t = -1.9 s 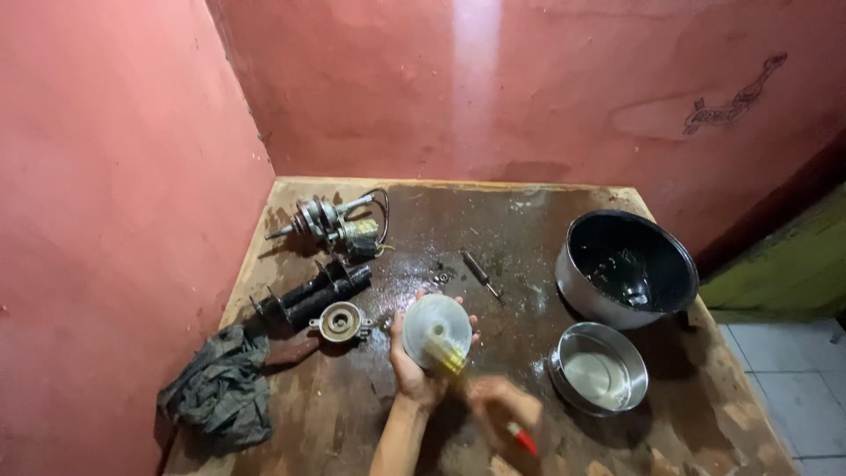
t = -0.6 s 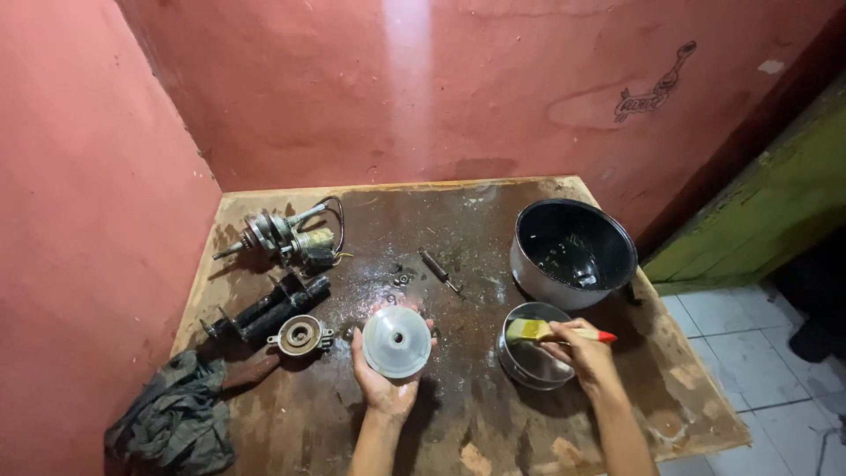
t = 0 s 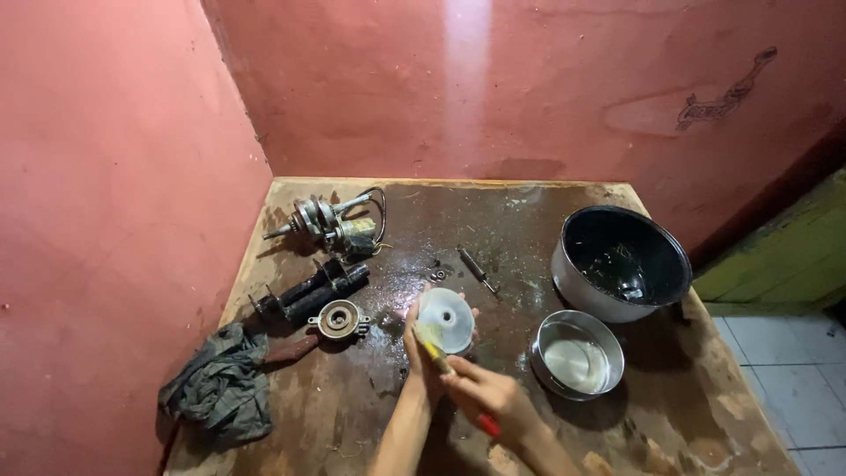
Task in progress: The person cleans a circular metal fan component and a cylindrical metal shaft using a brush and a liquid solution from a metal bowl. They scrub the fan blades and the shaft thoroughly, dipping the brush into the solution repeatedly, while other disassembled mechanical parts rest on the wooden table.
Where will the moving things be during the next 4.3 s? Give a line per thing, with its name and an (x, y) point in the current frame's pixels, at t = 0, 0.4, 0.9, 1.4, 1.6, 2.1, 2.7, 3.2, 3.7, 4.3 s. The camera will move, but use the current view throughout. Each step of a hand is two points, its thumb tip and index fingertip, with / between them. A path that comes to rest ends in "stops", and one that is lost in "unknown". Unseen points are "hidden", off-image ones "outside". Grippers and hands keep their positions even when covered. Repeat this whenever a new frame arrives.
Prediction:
paintbrush with red-tipped handle: (453, 377) (486, 350) (462, 369) (475, 333) (481, 323) (469, 382) (480, 370) (477, 377) (490, 343) (494, 333)
left hand: (413, 299)/(440, 287) (411, 301)/(440, 280) (413, 302)/(447, 288) (405, 299)/(457, 295) (396, 300)/(453, 290) (389, 294)/(427, 273) (396, 297)/(435, 277) (390, 299)/(423, 276) (398, 298)/(428, 278) (410, 298)/(440, 277)
right hand: (461, 388)/(453, 371) (478, 384)/(465, 367) (472, 366)/(470, 357) (479, 333)/(481, 329) (465, 348)/(463, 342) (468, 402)/(463, 395) (471, 388)/(472, 383) (488, 369)/(488, 367) (493, 344)/(500, 341) (493, 331)/(494, 327)

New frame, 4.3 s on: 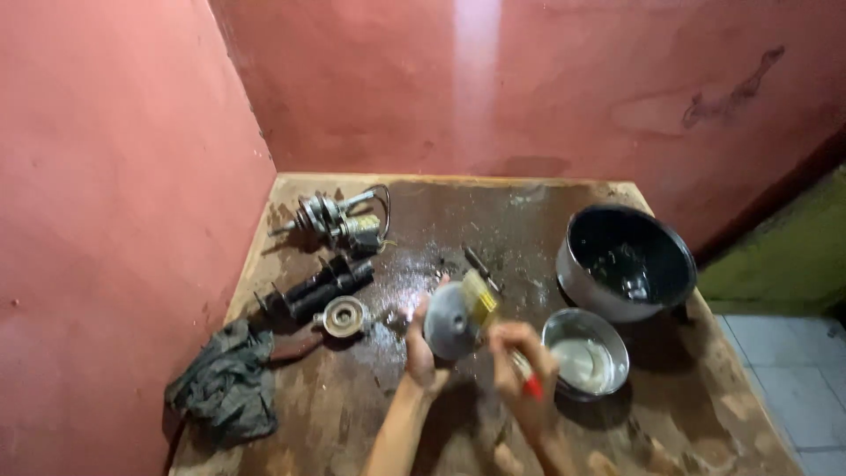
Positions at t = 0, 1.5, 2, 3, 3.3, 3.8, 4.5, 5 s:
paintbrush with red-tipped handle: (501, 333) (499, 339) (480, 369) (503, 339) (497, 345) (469, 371) (475, 361) (476, 362)
left hand: (417, 298)/(447, 277) (413, 297)/(448, 276) (395, 296)/(431, 272) (396, 294)/(426, 270) (396, 295)/(428, 272) (411, 297)/(442, 276) (410, 298)/(445, 282) (415, 302)/(445, 282)
right hand: (500, 331)/(501, 328) (497, 341)/(503, 340) (475, 392)/(471, 383) (485, 362)/(486, 358) (480, 371)/(478, 363) (483, 366)/(480, 356) (468, 386)/(463, 374) (482, 358)/(482, 354)

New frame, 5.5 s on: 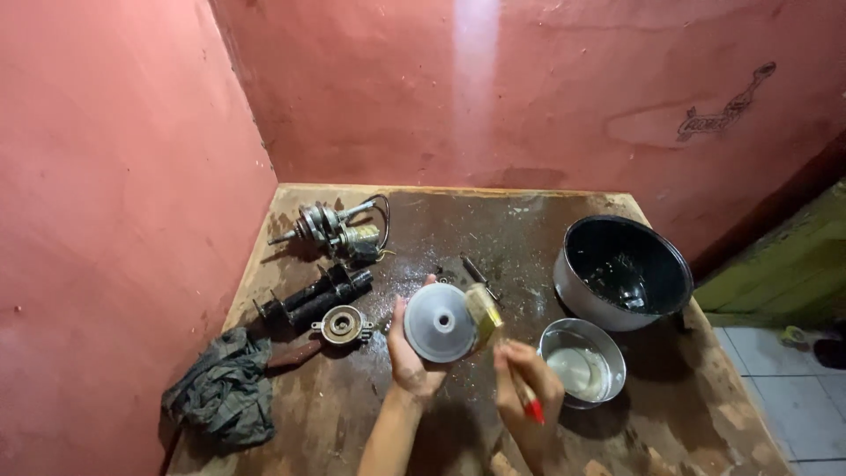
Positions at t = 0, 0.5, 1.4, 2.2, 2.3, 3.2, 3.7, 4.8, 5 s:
round finned metal fan disc: (440, 323) (436, 325) (439, 327) (451, 334) (448, 333) (445, 340) (438, 333) (423, 322) (431, 330)
paintbrush with red-tipped handle: (504, 349) (476, 402) (467, 411) (508, 361) (478, 399) (480, 372) (486, 372) (607, 378) (613, 378)
left hand: (394, 298)/(433, 276) (392, 308)/(424, 281) (402, 304)/(435, 281) (422, 310)/(449, 287) (416, 305)/(449, 284) (419, 309)/(449, 292) (409, 300)/(439, 283) (401, 317)/(425, 309) (382, 318)/(436, 306)
right hand: (490, 372)/(493, 365) (470, 412)/(470, 409) (465, 417)/(466, 410) (510, 365)/(516, 362) (496, 391)/(494, 387) (494, 369)/(498, 364) (471, 394)/(473, 390) (608, 372)/(612, 374) (612, 363)/(617, 366)

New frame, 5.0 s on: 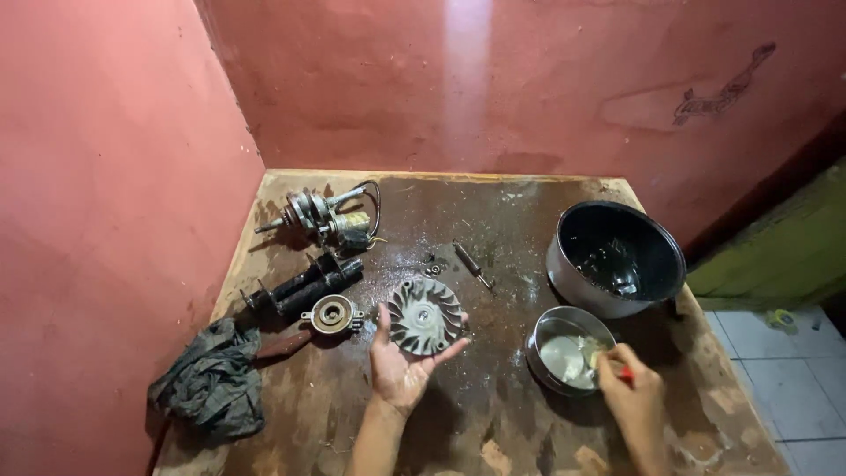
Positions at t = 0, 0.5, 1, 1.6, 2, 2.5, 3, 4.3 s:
paintbrush with red-tipped handle: (607, 362) (597, 339) (454, 359) (452, 365) (483, 338) (462, 368) (457, 361) (452, 371)
left hand: (374, 304)/(429, 292) (383, 303)/(444, 290) (405, 291)/(439, 276) (400, 295)/(432, 278) (398, 292)/(431, 275) (386, 290)/(435, 282) (398, 296)/(427, 274) (401, 298)/(429, 274)
right hand: (606, 348)/(612, 351) (593, 329)/(594, 333) (456, 378)/(450, 363) (455, 384)/(447, 369) (482, 339)/(480, 336) (460, 375)/(465, 369) (454, 371)/(457, 366) (447, 383)/(453, 379)

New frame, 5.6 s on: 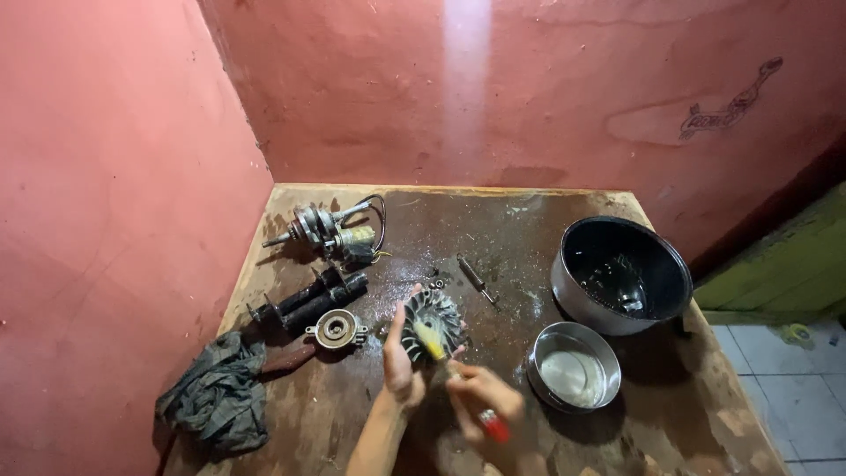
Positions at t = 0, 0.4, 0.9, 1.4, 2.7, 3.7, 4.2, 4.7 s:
round finned metal fan disc: (431, 328) (437, 330) (437, 329) (446, 324) (443, 328) (444, 334) (446, 330) (452, 343)
paintbrush with red-tipped handle: (456, 376) (506, 351) (473, 366) (478, 360) (465, 377) (490, 354) (467, 375) (505, 343)
left hand: (396, 306)/(419, 284) (410, 318)/(432, 296) (412, 320)/(433, 298) (411, 310)/(432, 285) (401, 308)/(435, 285) (410, 305)/(444, 292) (409, 303)/(441, 284) (426, 307)/(458, 294)
right hand: (453, 392)/(453, 382) (510, 348)/(511, 351) (472, 364)/(478, 370) (474, 358)/(479, 362) (456, 383)/(461, 384) (489, 364)/(496, 364) (460, 385)/(462, 383) (502, 344)/(509, 347)

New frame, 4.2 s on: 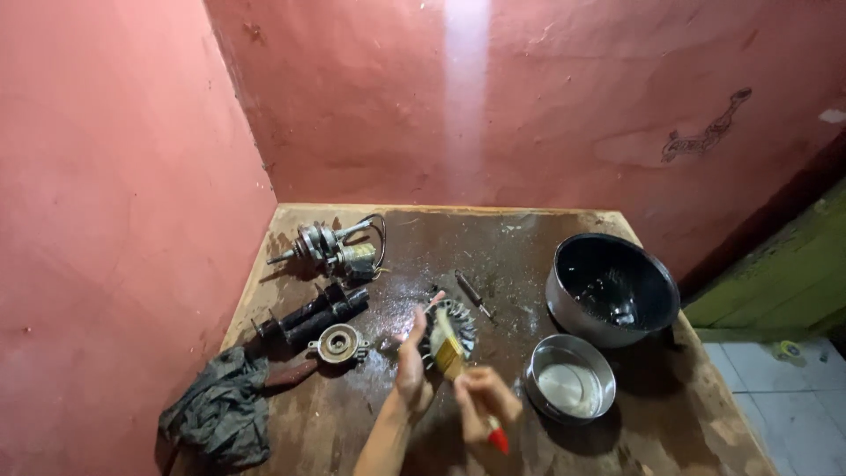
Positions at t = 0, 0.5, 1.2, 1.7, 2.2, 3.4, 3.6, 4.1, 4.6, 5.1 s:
round finned metal fan disc: (447, 336) (453, 348) (451, 335) (443, 344) (440, 335) (431, 343) (435, 346) (433, 348) (439, 334) (441, 330)
paintbrush with red-tipped handle: (467, 379) (503, 347) (472, 364) (486, 358) (468, 390) (458, 395) (501, 360) (473, 388) (471, 375) (494, 353)
left hand: (412, 309)/(442, 292) (428, 312)/(458, 302) (425, 309)/(448, 293) (420, 309)/(447, 301) (413, 307)/(439, 293) (395, 343)/(409, 307) (399, 351)/(415, 315) (394, 348)/(412, 323) (401, 328)/(415, 302) (411, 323)/(425, 295)
right hand: (460, 389)/(462, 387) (501, 348)/(507, 351) (467, 376)/(472, 373) (482, 366)/(489, 364) (464, 397)/(464, 398) (456, 401)/(461, 405) (500, 359)/(502, 363) (474, 392)/(483, 398) (470, 377)/(474, 380) (482, 367)/(487, 370)

